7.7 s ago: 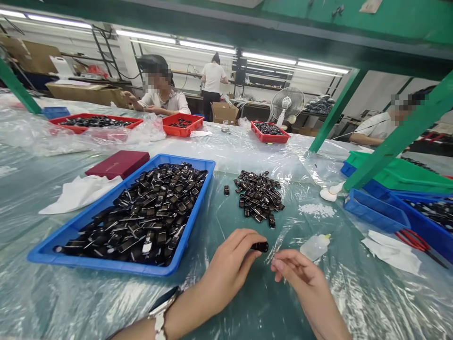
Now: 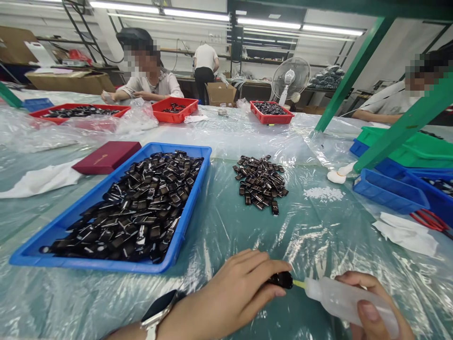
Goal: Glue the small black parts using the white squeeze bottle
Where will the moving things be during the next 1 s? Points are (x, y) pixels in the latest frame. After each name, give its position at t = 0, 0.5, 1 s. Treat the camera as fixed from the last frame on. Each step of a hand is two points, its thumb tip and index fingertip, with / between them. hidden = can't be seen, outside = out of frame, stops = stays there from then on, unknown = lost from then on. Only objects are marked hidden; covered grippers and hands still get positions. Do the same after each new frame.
small black part: (281, 280) (241, 226) (249, 230)
left hand: (282, 292)/(293, 272) (246, 229)/(250, 225) (250, 236)/(258, 224)

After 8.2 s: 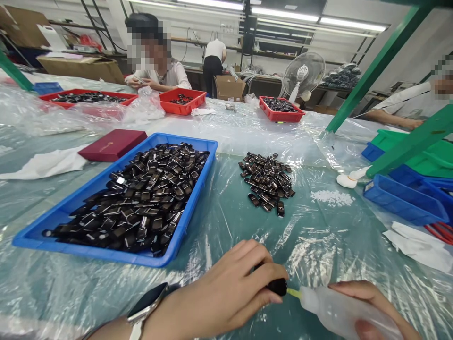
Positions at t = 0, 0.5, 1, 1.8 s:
white squeeze bottle with yellow nozzle: hidden hidden (332, 267) (328, 250)
small black part: (277, 286) (275, 280) (246, 232) (253, 239)
left hand: (284, 301)/(288, 286) (279, 291)/(285, 278) (247, 237)/(252, 237) (249, 244)/(260, 241)

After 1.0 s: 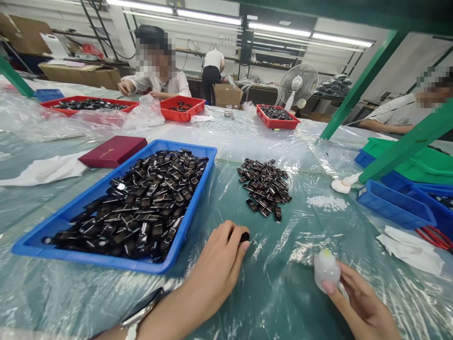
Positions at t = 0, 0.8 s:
white squeeze bottle with yellow nozzle: (327, 270) (323, 253)
small black part: (245, 237) (251, 245)
right hand: (326, 272)/(323, 257) (261, 243)/(252, 248)

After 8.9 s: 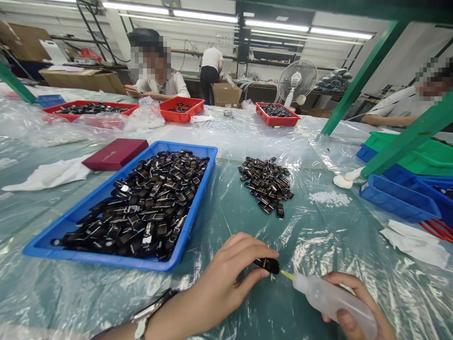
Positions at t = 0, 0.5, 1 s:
small black part: (268, 264) (259, 250) (263, 259)
left hand: (265, 270)/(279, 257) (256, 255)/(271, 246) (259, 262)/(272, 256)

